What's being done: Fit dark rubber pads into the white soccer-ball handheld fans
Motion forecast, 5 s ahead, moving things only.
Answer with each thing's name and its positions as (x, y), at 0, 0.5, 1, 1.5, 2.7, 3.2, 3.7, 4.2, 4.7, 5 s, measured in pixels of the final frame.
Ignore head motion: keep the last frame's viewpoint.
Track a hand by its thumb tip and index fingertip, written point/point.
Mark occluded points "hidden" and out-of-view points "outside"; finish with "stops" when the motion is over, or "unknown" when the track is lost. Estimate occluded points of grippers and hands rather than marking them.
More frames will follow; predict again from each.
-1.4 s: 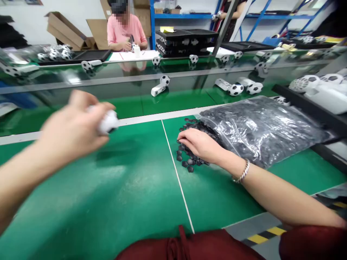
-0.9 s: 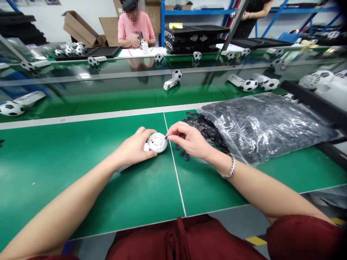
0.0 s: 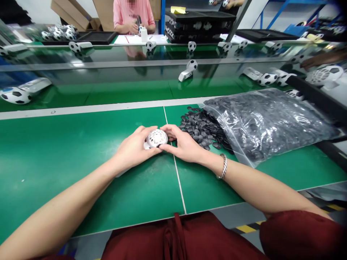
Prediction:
dark rubber pad: (158, 147) (155, 147) (152, 146) (152, 146) (150, 148) hidden hidden hidden hidden hidden
left hand: (161, 148)/(157, 129) (148, 145)/(159, 129) (145, 141)/(163, 129) (160, 152)/(160, 125) (165, 156)/(162, 132) (162, 156)/(166, 136) (163, 157)/(165, 142) (163, 153)/(166, 142) (165, 161)/(166, 142) (161, 157)/(159, 138)
right hand: (161, 149)/(160, 132) (181, 130)/(180, 132) (178, 139)/(179, 142) (170, 142)/(170, 142) (174, 141)/(177, 138) (178, 145)/(178, 147) (165, 152)/(166, 152) (163, 150)/(167, 149) (182, 131)/(182, 133) (180, 136)/(179, 135)

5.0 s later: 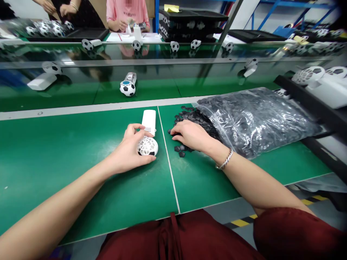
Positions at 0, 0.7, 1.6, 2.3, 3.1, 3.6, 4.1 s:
white soccer-ball handheld fan: (148, 138) (152, 138) (150, 139) (139, 77) (148, 63) stops
left hand: (154, 158)/(153, 139) (147, 156)/(156, 139) (152, 152)/(156, 140) (139, 94)/(135, 85) (143, 111)/(142, 103) unknown
right hand: (174, 136)/(173, 135) (172, 133)/(170, 134) (153, 149)/(156, 149) (165, 135)/(166, 133) (169, 134)/(169, 134) (169, 133)/(168, 134) (172, 132)/(169, 132)

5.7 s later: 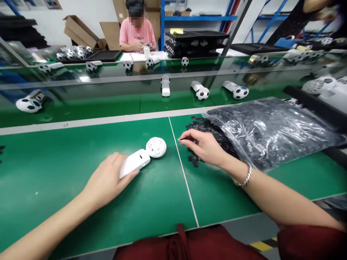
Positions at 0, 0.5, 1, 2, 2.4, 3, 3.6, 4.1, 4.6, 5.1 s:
white soccer-ball handheld fan: (145, 155) (162, 159) (162, 158) (160, 153) (162, 151) (162, 151) (162, 150) (161, 150) (162, 149) (162, 147)
dark rubber pad: hidden hidden hidden hidden (185, 147) (181, 153) (172, 158) (171, 157) stops
left hand: (137, 170)/(129, 161) (168, 165)/(167, 139) (172, 165)/(169, 142) (153, 155)/(168, 140) (154, 155)/(170, 142) (160, 161)/(171, 141) (173, 162)/(170, 141) (173, 161)/(170, 142) stops
right hand: (182, 142)/(180, 142) (174, 160)/(174, 160) (169, 164)/(173, 152) (192, 150)/(191, 150) (191, 148)/(190, 150) (182, 156)/(178, 157) (173, 159)/(177, 158) (173, 159)/(176, 158) (172, 157)/(177, 156) (172, 156)/(176, 153)

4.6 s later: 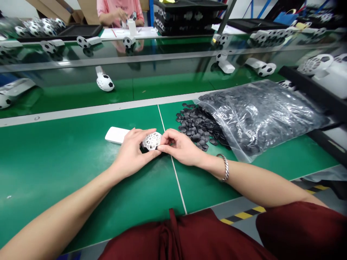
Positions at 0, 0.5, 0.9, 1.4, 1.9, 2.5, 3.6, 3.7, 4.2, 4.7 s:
white soccer-ball handheld fan: (143, 140) (143, 138) (142, 140) (142, 140) (143, 140) (142, 139) (149, 136) stops
dark rubber pad: (158, 147) (157, 145) (160, 148) (165, 152) (159, 150) (157, 147) (145, 152) stops
dark rubber pad: hidden hidden hidden hidden hidden hidden (165, 133) (163, 134) (163, 141) (157, 151)
left hand: (160, 150)/(157, 132) (159, 149)/(155, 130) (158, 152)/(155, 130) (157, 152)/(154, 130) (158, 154)/(155, 131) (158, 150)/(156, 131) (157, 156)/(160, 136) (159, 150)/(159, 137) (161, 153)/(156, 137) (156, 156)/(156, 133)
right hand: (158, 148)/(163, 146) (158, 146)/(162, 143) (161, 150)/(158, 152) (171, 154)/(168, 159) (162, 149)/(158, 152) (156, 148)/(161, 144) (166, 134)/(166, 135) (165, 135)/(162, 136) (166, 142)/(156, 140) (160, 150)/(160, 151)

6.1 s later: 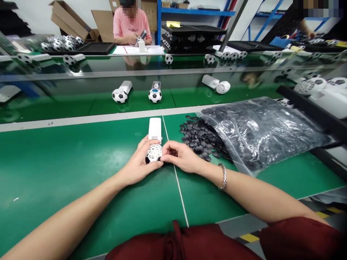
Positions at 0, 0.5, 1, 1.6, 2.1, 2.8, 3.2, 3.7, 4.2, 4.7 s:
white soccer-ball handheld fan: (155, 144) (156, 146) (159, 142) (161, 138) (132, 156) (131, 163) (135, 166) (136, 165) (127, 138) (184, 93)
white soccer-ball handheld fan: (217, 84) (217, 84) (217, 84) (211, 78) (154, 120) (159, 118) stops
dark rubber pad: (160, 159) hidden hidden (155, 158) (132, 170) (128, 178) (126, 182) hidden hidden hidden
right hand: (159, 159)/(165, 157) (171, 146)/(174, 146) (244, 76)/(249, 72) (221, 75)/(217, 79) (159, 116)/(162, 121) (183, 158)/(178, 157) (146, 174)/(145, 174) (137, 178)/(141, 177) (171, 152)/(172, 150) (199, 141)/(195, 135)

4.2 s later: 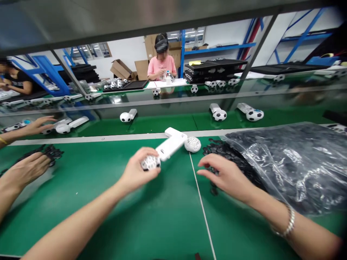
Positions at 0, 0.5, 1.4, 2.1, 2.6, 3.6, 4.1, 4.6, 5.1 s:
white soccer-ball handheld fan: (162, 154) (209, 121) stops
white soccer-ball handheld fan: (185, 141) (185, 141) (185, 141) (182, 168) (185, 170) (177, 169) (179, 167) stops
white soccer-ball handheld fan: (128, 116) (128, 116) (101, 162) (116, 160) stops
dark rubber pad: hidden hidden hidden (212, 163) (197, 176) (183, 176) stops
dark rubber pad: hidden hidden hidden hidden hidden hidden hidden (203, 175) (196, 179)
left hand: (157, 166)/(159, 155) (159, 109)/(156, 107) (141, 161)/(144, 146) (195, 176)/(186, 154) (194, 180)/(189, 156) (177, 172)/(190, 160) (177, 170)/(193, 161) (178, 174)/(192, 161) (197, 183)/(193, 161)
right hand: (197, 172)/(197, 170) (225, 165)/(221, 159) (220, 158)/(214, 155) (215, 163)/(210, 161) (201, 175)/(200, 177) (208, 168)/(207, 169) (208, 167)/(204, 167) (207, 174)/(200, 173) (199, 179)/(199, 181)

